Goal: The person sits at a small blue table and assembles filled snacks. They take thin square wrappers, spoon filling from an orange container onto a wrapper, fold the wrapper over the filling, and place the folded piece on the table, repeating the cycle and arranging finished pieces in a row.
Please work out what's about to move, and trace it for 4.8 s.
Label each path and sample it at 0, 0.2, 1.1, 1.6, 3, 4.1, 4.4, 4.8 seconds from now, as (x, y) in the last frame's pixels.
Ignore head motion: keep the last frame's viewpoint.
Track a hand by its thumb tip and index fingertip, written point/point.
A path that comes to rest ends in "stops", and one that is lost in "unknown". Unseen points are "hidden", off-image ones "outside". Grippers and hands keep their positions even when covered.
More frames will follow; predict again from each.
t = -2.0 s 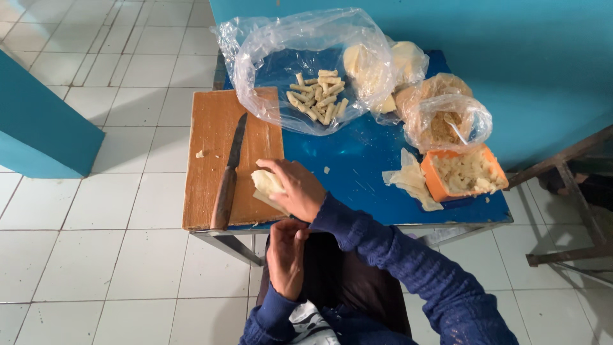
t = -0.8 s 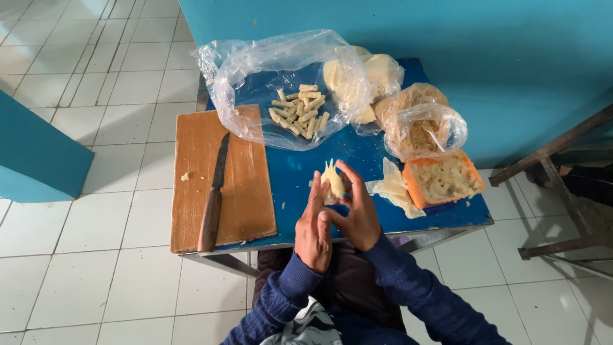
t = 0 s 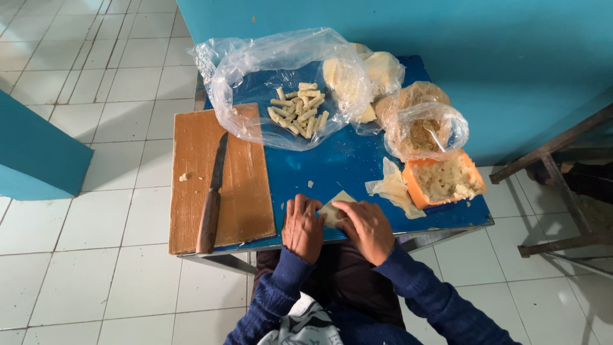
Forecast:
thin pale wrappers (small stack): (336, 209) (340, 210) (338, 210) (329, 219) (324, 237) (317, 220) (322, 237) (319, 237)
thin square wrapper: hidden hidden hidden hidden (339, 217) (325, 176) stops
thin square wrapper: hidden hidden hidden hidden hidden (336, 203) (351, 166) (328, 182)
left hand: (323, 216)/(318, 208) (324, 211)/(318, 207) (326, 206)/(324, 203) (322, 213)/(320, 205) (312, 217)/(312, 217) (313, 210)/(302, 199) (318, 234)/(303, 216) (316, 235)/(302, 223)
right hand: (343, 221)/(337, 199) (353, 207)/(347, 186) (352, 210)/(347, 188) (338, 216)/(341, 183) (336, 222)/(326, 179) (347, 205)/(347, 173) (361, 169)/(370, 138) (334, 193)/(332, 160)

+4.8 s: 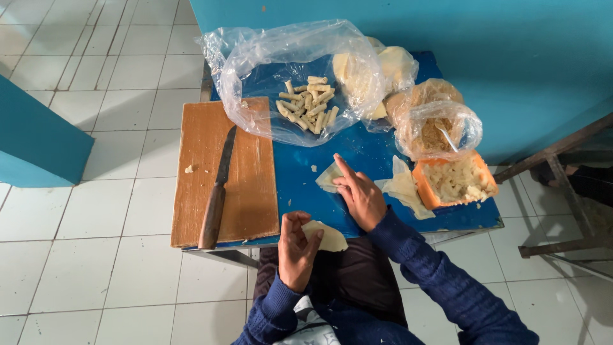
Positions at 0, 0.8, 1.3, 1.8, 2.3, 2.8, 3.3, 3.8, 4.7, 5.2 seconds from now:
thin pale wrappers (small stack): (328, 237) (344, 221) (325, 229) (328, 216) (351, 201) (353, 198) (351, 206) stops
torn pale wrapper: (399, 182) (399, 182) (399, 182) (399, 182) (399, 182) (399, 182) (397, 182) (383, 196) (386, 191) (375, 202)
left hand: (321, 231)/(307, 219) (335, 217)/(317, 203) (315, 226)/(306, 208) (320, 216)/(310, 205) (327, 200)/(321, 182) (337, 208)/(337, 191) (342, 212)/(340, 197) (376, 202)/(370, 193) (376, 188)/(377, 188) (357, 199)/(360, 202)
right hand: (339, 189)/(339, 156) (347, 214)/(356, 176) (349, 186)/(346, 162) (346, 210)/(359, 166) (347, 195)/(359, 158) (353, 193)/(361, 156) (406, 179)/(408, 143) (399, 187)/(401, 153) (410, 184)/(408, 157) (384, 210)/(382, 177)

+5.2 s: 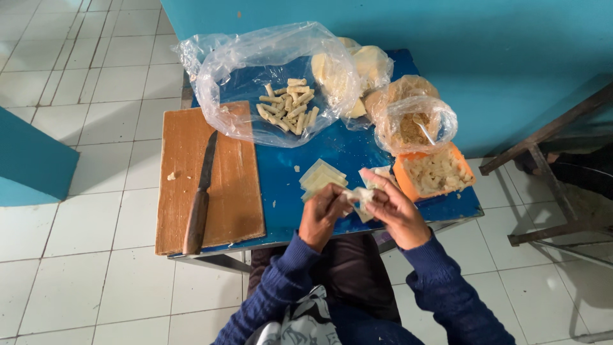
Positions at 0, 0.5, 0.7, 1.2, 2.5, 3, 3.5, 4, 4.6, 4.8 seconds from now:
torn pale wrapper: (361, 199) (349, 242) (352, 229) (344, 218) (379, 201) stops
left hand: (344, 197)/(347, 200) (349, 251)/(344, 243) (345, 233)/(340, 229) (322, 206)/(323, 210) (327, 211)/(329, 206) (324, 211)/(328, 206) (322, 213)/(323, 210) (312, 217)/(315, 201) (332, 223)/(322, 195) (329, 222)/(321, 195)
right hand: (370, 206)/(367, 174) (350, 250)/(348, 215) (352, 233)/(350, 203) (354, 218)/(353, 187) (469, 178)/(453, 170) (452, 205)/(450, 182) (446, 197)/(447, 190) (416, 208)/(395, 183) (359, 187)/(329, 171) (367, 194)/(332, 181)

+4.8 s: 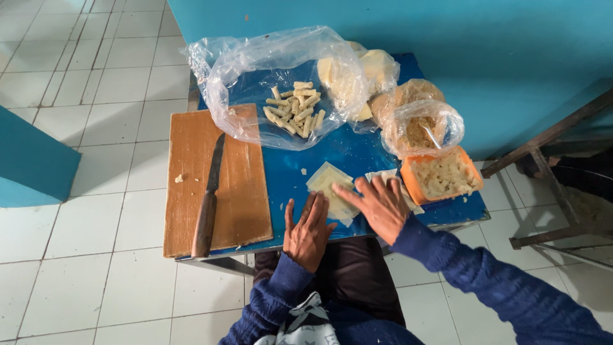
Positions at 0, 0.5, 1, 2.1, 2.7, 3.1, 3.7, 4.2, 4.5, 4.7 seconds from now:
small white plastic spoon: hidden hidden hidden hidden hidden hidden (428, 128) (424, 130) (429, 130) (405, 154)
left hand: (334, 225)/(326, 198) (331, 218)/(325, 200) (330, 218)/(324, 199) (333, 218)/(326, 203) (327, 220)/(324, 201) (323, 220)/(323, 201) (321, 208)/(321, 199) (318, 208)/(308, 199) (318, 207)/(314, 203) (319, 207)/(316, 200)
right hand: (372, 197)/(336, 184) (362, 188)/(331, 169) (441, 207)/(444, 199) (362, 184)/(329, 174) (363, 200)/(328, 187) (365, 185)/(336, 168) (434, 131)/(437, 125) (437, 127)/(432, 128) (445, 133)/(442, 130) (419, 160)/(418, 155)

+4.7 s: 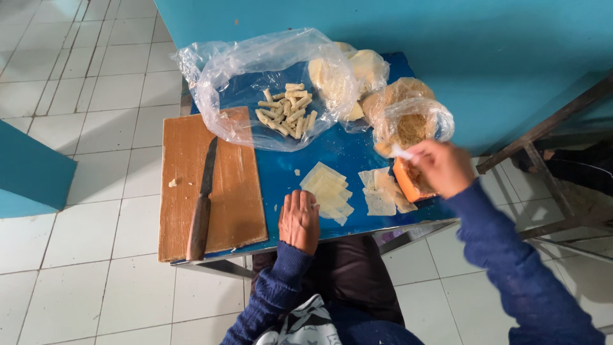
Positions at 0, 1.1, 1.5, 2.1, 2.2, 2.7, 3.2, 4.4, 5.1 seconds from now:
thin pale wrappers (small stack): (334, 206) (334, 206) (334, 206) (332, 208) (330, 208) (328, 208) (326, 205) (325, 202) (323, 184)
left hand: (315, 208)/(312, 201) (313, 206)/(313, 190) (314, 205)/(315, 189) (316, 205)/(319, 189) (317, 207)/(320, 189) (327, 223)/(325, 204) (323, 200)/(324, 199) (325, 204)/(323, 195) (322, 216)/(326, 198)
right hand: (413, 158)/(411, 153) (428, 171)/(422, 163) (372, 205)/(363, 195) (356, 209)/(346, 202) (354, 211)/(342, 200) (345, 205)/(344, 202) (334, 210)/(333, 201) (332, 200)/(332, 194) (348, 189)/(327, 172)

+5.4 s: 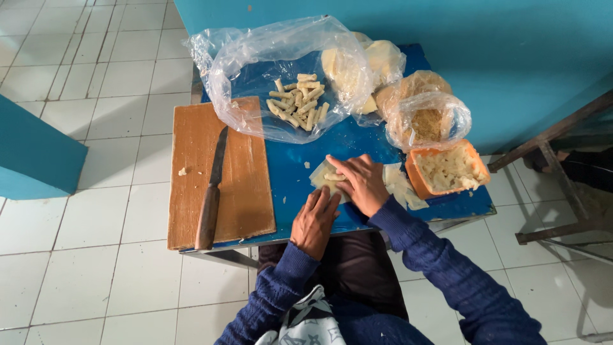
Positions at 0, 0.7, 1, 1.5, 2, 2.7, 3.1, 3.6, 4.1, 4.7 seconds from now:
small white plastic spoon: hidden hidden hidden (442, 120) (437, 124) (432, 129) (434, 129) (413, 142) (352, 183) (359, 179)
left hand: (337, 213)/(337, 192) (339, 232)/(340, 203) (322, 220)/(321, 207) (322, 199)/(311, 179) (322, 201)/(310, 182) (318, 199)/(310, 191) (316, 195)/(310, 191) (320, 194)/(316, 193) (323, 194)/(316, 181) (325, 193)/(319, 178)
right hand: (339, 183)/(330, 157) (433, 129)/(436, 133) (411, 142)/(401, 136) (459, 119)/(460, 120) (436, 94)/(433, 93) (450, 127)/(449, 125) (461, 134)/(458, 130) (441, 150)/(437, 143) (371, 180)/(372, 179) (389, 181)/(382, 178)

